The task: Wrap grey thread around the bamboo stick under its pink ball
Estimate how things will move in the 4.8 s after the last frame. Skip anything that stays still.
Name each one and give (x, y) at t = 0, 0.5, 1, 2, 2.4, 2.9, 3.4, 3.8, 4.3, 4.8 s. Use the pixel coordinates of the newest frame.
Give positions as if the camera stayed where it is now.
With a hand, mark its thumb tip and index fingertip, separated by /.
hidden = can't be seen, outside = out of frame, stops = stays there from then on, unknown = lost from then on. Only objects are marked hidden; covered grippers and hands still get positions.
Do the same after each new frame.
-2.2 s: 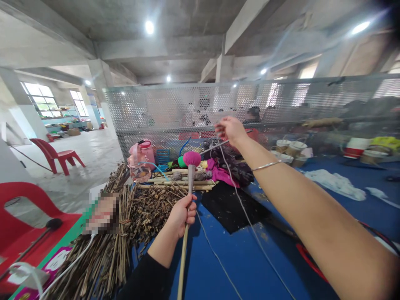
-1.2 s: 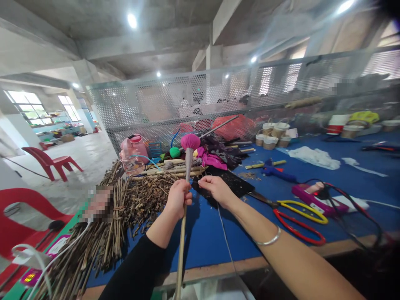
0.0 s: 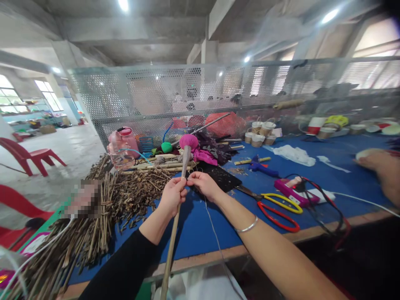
bamboo stick with pink ball: (179, 205) (183, 203) (182, 207) (183, 210) (184, 207) (187, 210) (184, 206) (182, 207) (186, 202) (183, 206)
grey thread: (211, 222) (215, 220) (218, 224) (218, 223) (217, 223) (219, 225) (217, 223) (220, 225) (216, 220) (214, 219)
left hand: (188, 177)/(186, 180) (192, 179)/(187, 183) (192, 181)/(187, 184) (191, 179)/(190, 184) (194, 180)/(194, 184) (198, 189)/(190, 191) (193, 184)/(191, 189) (192, 190)/(185, 191) (196, 188)/(188, 190) (190, 191)/(191, 193)

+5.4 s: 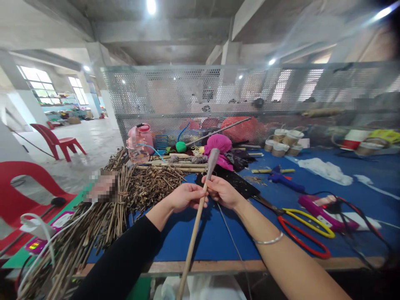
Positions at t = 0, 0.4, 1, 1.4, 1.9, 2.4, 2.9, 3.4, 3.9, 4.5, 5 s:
bamboo stick with pink ball: (201, 208) (199, 209) (198, 213) (195, 214) (201, 214) (194, 210) (199, 212) (195, 212) (199, 209) (200, 210) (201, 207)
left hand: (206, 193)/(206, 197) (209, 197)/(203, 199) (207, 197)/(203, 198) (209, 199)/(200, 199) (210, 200)/(204, 201) (209, 195)/(202, 197) (209, 197)/(204, 199) (206, 197)/(203, 201) (207, 193)/(206, 198) stops

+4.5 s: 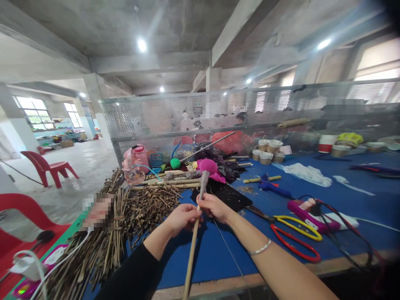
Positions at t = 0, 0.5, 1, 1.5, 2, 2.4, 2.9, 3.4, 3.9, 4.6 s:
left hand: (204, 212)/(201, 216) (203, 210)/(203, 213) (202, 212)/(204, 213) (201, 211)/(201, 213) (202, 213)/(203, 214) (206, 217)/(198, 217) (205, 218)/(198, 217) (203, 215)/(197, 215) (205, 213)/(199, 209) (202, 205)/(196, 209)

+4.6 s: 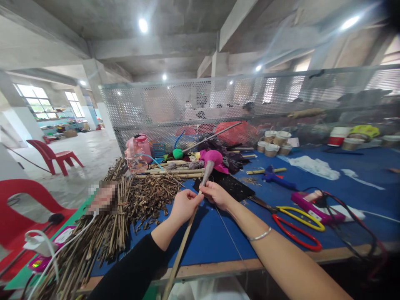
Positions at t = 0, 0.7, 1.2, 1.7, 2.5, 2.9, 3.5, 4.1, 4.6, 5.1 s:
grey thread: (229, 233) (232, 233) (222, 236) (222, 235) (225, 238) (224, 238) (223, 238) (223, 238) (224, 238) (221, 234)
blue hot glue gun: (274, 177) (274, 177) (274, 177) (273, 176) (225, 188) (223, 190) (223, 188) (224, 189) (232, 188) (281, 164)
left hand: (204, 194)/(198, 198) (200, 194)/(198, 187) (197, 193)/(196, 188) (200, 192)/(198, 188) stops
right hand: (199, 186)/(202, 189) (201, 185)/(203, 190) (220, 174)/(219, 175) (276, 179)/(276, 175) (226, 197)/(225, 201) (224, 198)/(224, 201) (224, 197)/(223, 199) (225, 198)/(224, 200) (233, 198)/(227, 194) (284, 169)/(285, 166)

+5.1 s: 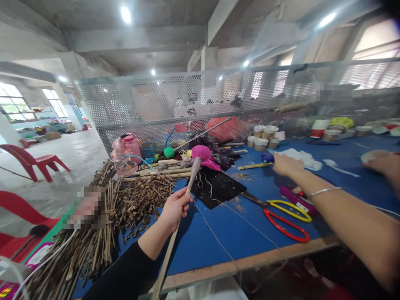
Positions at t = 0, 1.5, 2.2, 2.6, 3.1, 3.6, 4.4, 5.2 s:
bamboo stick with pink ball: (181, 214) (180, 210) (172, 206) (177, 204) (179, 209) (179, 207) (184, 207) (183, 215)
grey thread: (214, 235) (214, 232) (218, 228) (219, 229) (220, 229) (222, 229) (224, 230) (225, 231)
blue hot glue gun: (270, 157) hidden (261, 166) stops
left hand: (194, 194)/(192, 189) (192, 191)/(190, 185) (184, 185)/(180, 182) (185, 185)/(182, 186) (192, 188)/(186, 193) (190, 185)/(187, 190) (190, 189)/(189, 192) (187, 188)/(190, 192)
right hand: (273, 163)/(274, 160) (249, 165)/(247, 161) (190, 183)/(192, 187) (190, 183)/(193, 186) (191, 183)/(196, 185) (192, 182)/(197, 184) (192, 184)/(194, 186) (192, 184)/(195, 186)

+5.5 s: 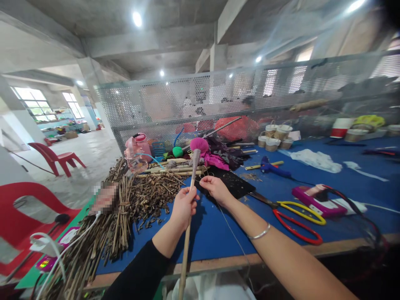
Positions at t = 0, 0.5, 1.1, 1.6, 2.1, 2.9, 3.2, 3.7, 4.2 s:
bamboo stick with pink ball: (189, 210) (191, 205) (195, 202) (196, 199) (195, 200) (197, 204) (200, 202) (197, 203) (201, 201)
left hand: (196, 185)/(194, 191) (194, 184)/(199, 189) (197, 185)/(199, 189) (199, 187)/(200, 189) (199, 186)/(198, 192) (198, 187)/(204, 194) (201, 190)/(209, 197) (200, 188)/(205, 193) (200, 187)/(207, 196)
right hand: (199, 183)/(201, 184) (200, 182)/(203, 184) (201, 181)/(203, 183) (202, 180)/(204, 182) (202, 180)/(204, 182) (202, 179)/(204, 181) (206, 181)/(200, 176) (203, 182)/(207, 185) (204, 185)/(200, 186)

